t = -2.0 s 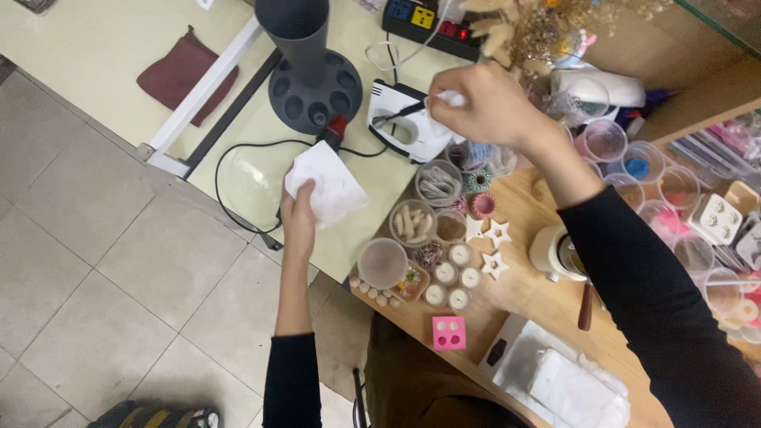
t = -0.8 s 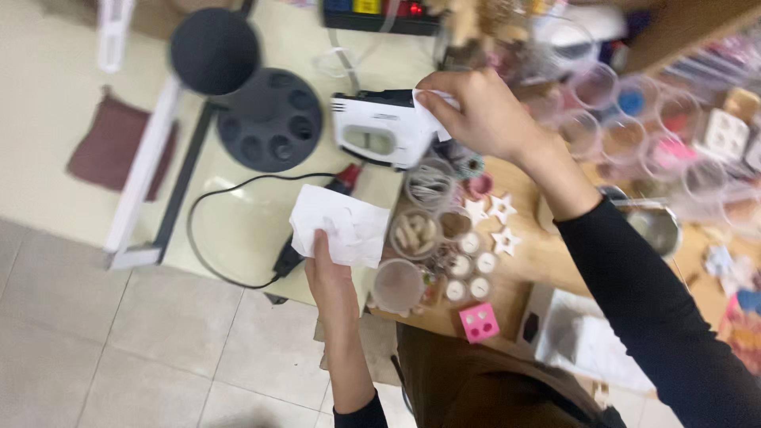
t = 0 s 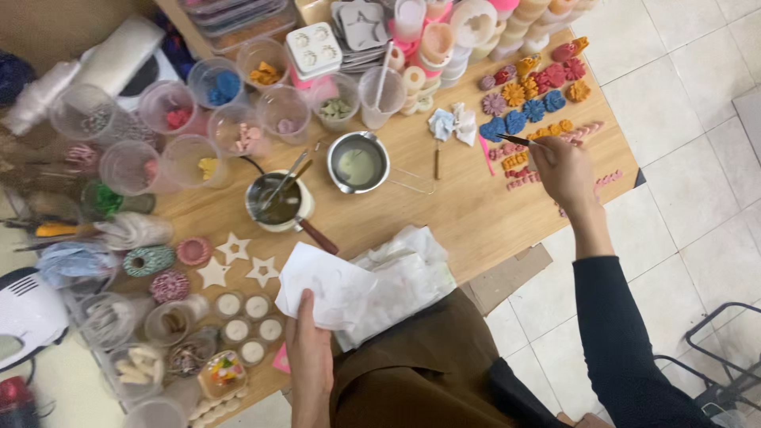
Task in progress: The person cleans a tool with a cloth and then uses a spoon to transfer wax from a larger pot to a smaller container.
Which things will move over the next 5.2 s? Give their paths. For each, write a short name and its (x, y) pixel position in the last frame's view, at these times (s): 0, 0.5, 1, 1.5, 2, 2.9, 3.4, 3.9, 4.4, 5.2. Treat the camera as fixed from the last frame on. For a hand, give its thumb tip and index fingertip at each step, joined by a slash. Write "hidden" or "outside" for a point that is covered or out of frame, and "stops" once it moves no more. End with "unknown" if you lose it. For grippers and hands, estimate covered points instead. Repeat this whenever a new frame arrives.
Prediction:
white tissue sheet: (323, 287) (370, 277) (354, 274) (368, 234) (402, 235) (368, 285) (325, 249) (339, 248) (332, 251) (336, 255)
black tweezers: (518, 140) (490, 124) (481, 122) (504, 115) (451, 213) (412, 230) (415, 214) (399, 230) stops
small crumpled white tissue: hidden hidden hidden (537, 133) (491, 212) (458, 219) (462, 215) (445, 230) (442, 233) (446, 240)
left hand: (304, 294)/(311, 279) (355, 282)/(354, 271) (337, 280)/(335, 272) (354, 240)/(360, 229) (372, 231)/(396, 223) (356, 290)/(372, 274) (318, 251)/(333, 242) (336, 247)/(349, 248) (312, 238)/(342, 239) (354, 257)/(357, 246)
right hand: (533, 147)/(538, 143) (498, 124)/(499, 122) (494, 118)/(494, 115) (527, 120)/(519, 119) (476, 205)/(467, 207) (442, 226)/(430, 218) (442, 211)/(439, 213) (426, 226)/(422, 225) (423, 230)/(418, 226) (425, 235)/(421, 234)

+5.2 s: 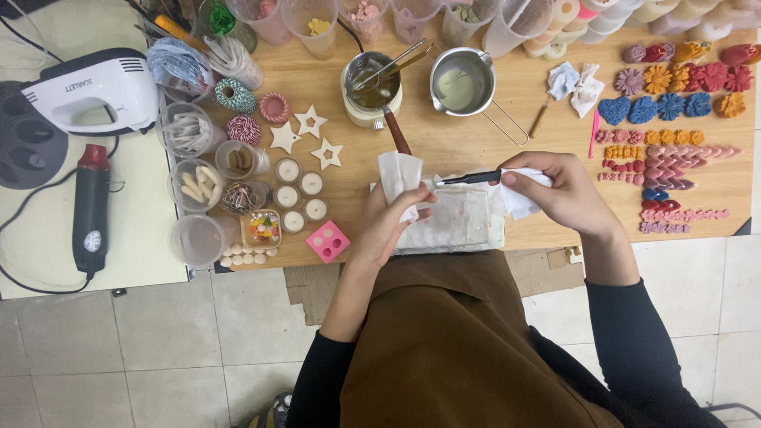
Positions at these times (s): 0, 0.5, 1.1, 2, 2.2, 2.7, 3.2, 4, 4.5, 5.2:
white tissue sheet: (401, 182) (388, 159) (394, 150) (380, 146) (385, 151) (386, 147) (366, 159) (385, 153) (408, 155) (429, 159)
black tweezers: (474, 178) (456, 163) (443, 164) (423, 184) (420, 184) (425, 173) (421, 194) (429, 201) (458, 188) (484, 175)
small crumpled white tissue: (524, 193) (498, 179) (475, 180) (467, 214) (459, 215) (450, 188) (452, 210) (463, 219) (486, 206) (538, 205)
left hand: (421, 187)/(423, 179) (377, 173)/(393, 148) (389, 169)/(404, 142) (339, 156)/(381, 125) (339, 154)/(380, 122) (353, 156)/(384, 129) (358, 161)/(365, 144) (341, 155)/(368, 139) (397, 171)/(402, 148) (368, 171)/(415, 142)
right hand: (503, 182)/(497, 181) (489, 176)/(491, 167) (477, 178)/(484, 180) (449, 200)/(450, 191) (444, 202)/(447, 193) (450, 188)/(452, 180) (451, 210)/(452, 201) (460, 215)/(458, 209) (482, 202)/(487, 195) (516, 194)/(517, 186)

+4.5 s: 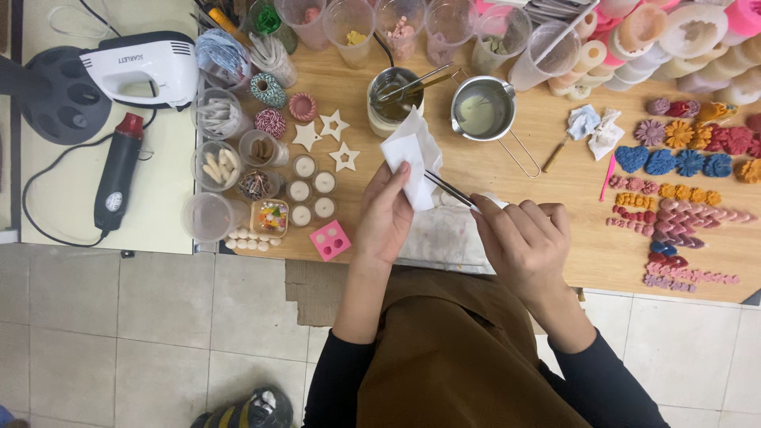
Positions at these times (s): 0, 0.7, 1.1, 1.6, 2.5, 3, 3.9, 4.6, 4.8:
white tissue sheet: (413, 157) (431, 163) (358, 172) (161, 246) (118, 236) (130, 184) (349, 216) (359, 170) (361, 153)
black tweezers: (452, 190) (478, 181) (404, 177) (148, 116) (116, 114) (292, 102) (459, 10) (394, 49) (386, 52)
small crumpled white tissue: (477, 210) (526, 215) (435, 211) (190, 139) (138, 127) (317, 152) (462, 42) (415, 79) (404, 80)
metal spoon: (414, 83) (414, 83) (414, 83) (414, 83) (414, 83) (414, 83) (414, 83) (402, 87) (399, 88)
left hand: (399, 170)/(408, 150) (372, 165)/(420, 145) (305, 177)/(346, 154) (127, 243)/(152, 224) (85, 232)/(109, 213) (102, 182)/(130, 165) (338, 205)/(349, 197) (358, 162)/(361, 156) (363, 144)/(366, 140)
right hand: (474, 207)/(478, 200) (506, 203)/(508, 195) (425, 186)/(417, 191) (172, 120)/(171, 125) (133, 120)/(125, 127) (312, 126)/(311, 124) (440, 45)/(461, 42) (394, 88)/(424, 71) (383, 99)/(415, 72)

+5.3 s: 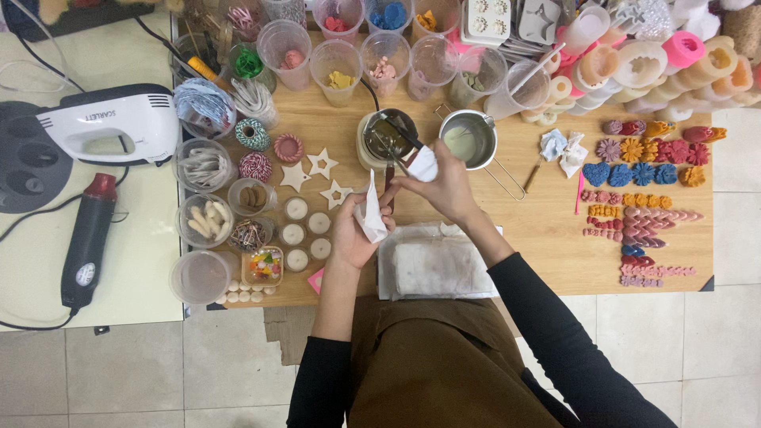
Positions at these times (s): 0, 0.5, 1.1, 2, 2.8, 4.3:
white tissue sheet: (372, 210) (371, 219) (361, 226) (405, 206) (388, 217) (409, 212)
black tweezers: (403, 131) (476, 143) (462, 178) (449, 130) (427, 132) (430, 124)
metal spoon: (390, 150) (407, 149) stops
left hand: (363, 194)/(377, 188) (367, 205)/(377, 200) (357, 214)/(366, 209) (424, 212)/(397, 191) (404, 218)/(387, 209) (424, 205)/(417, 194)
right hand: (396, 182)/(424, 159) (495, 151)/(483, 170) (479, 193)/(480, 182) (461, 142)/(467, 145) (439, 144)/(443, 142) (445, 126)/(443, 132)

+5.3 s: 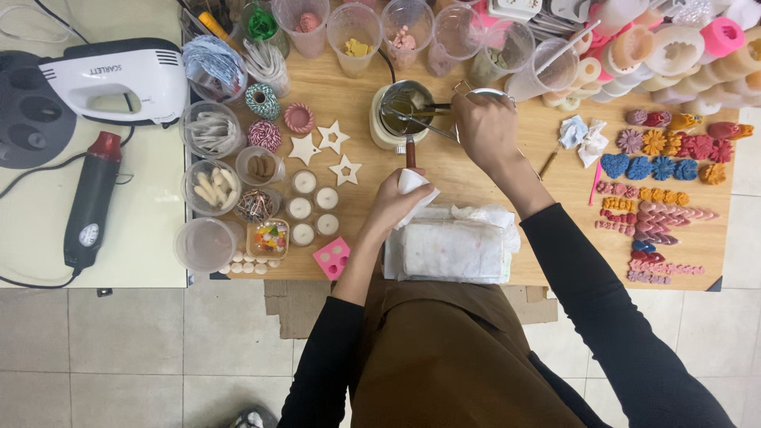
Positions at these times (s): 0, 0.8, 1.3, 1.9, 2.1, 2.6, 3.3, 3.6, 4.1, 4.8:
white tissue sheet: (415, 194) (410, 193) (407, 192) (407, 192) (406, 191) (406, 191) (405, 191) (404, 192) (404, 191) (398, 189)
black tweezers: (438, 107) (448, 93) (448, 96) (452, 97) (453, 98) (458, 99) (442, 91) (447, 91) (448, 92) (454, 89)
left hand: (431, 186)/(423, 174) (425, 186)/(417, 174) (422, 186)/(414, 173) (422, 186)/(413, 173) (421, 185)/(413, 173) (421, 185)/(413, 172) (420, 186)/(413, 172) (419, 185)/(411, 171) (419, 185)/(410, 172) (412, 183)/(404, 170)
right hand: (460, 110)/(460, 112) (469, 95)/(469, 90) (470, 99)/(470, 95) (475, 102)/(478, 99) (475, 103)/(479, 100) (478, 108)/(480, 101) (459, 98)/(462, 97) (469, 98)/(467, 99) (471, 98)/(469, 100) (475, 96)/(475, 97)

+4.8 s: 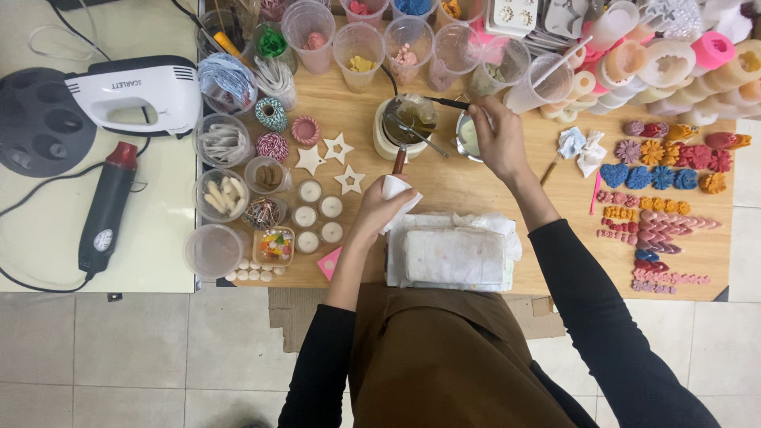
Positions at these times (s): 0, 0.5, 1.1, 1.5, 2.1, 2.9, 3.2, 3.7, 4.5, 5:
white tissue sheet: (400, 199) (396, 200) (360, 195) (348, 203) (364, 217) (398, 217) (395, 215) (389, 218) (378, 221) (366, 225)
left hand: (414, 192)/(406, 180) (410, 192)/(402, 181) (345, 177)/(356, 170) (350, 199)/(349, 188) (363, 227)/(367, 233) (389, 224)/(374, 212) (388, 227)/(369, 217) (382, 230)/(363, 220) (371, 231)/(353, 221) (359, 233)/(348, 226)

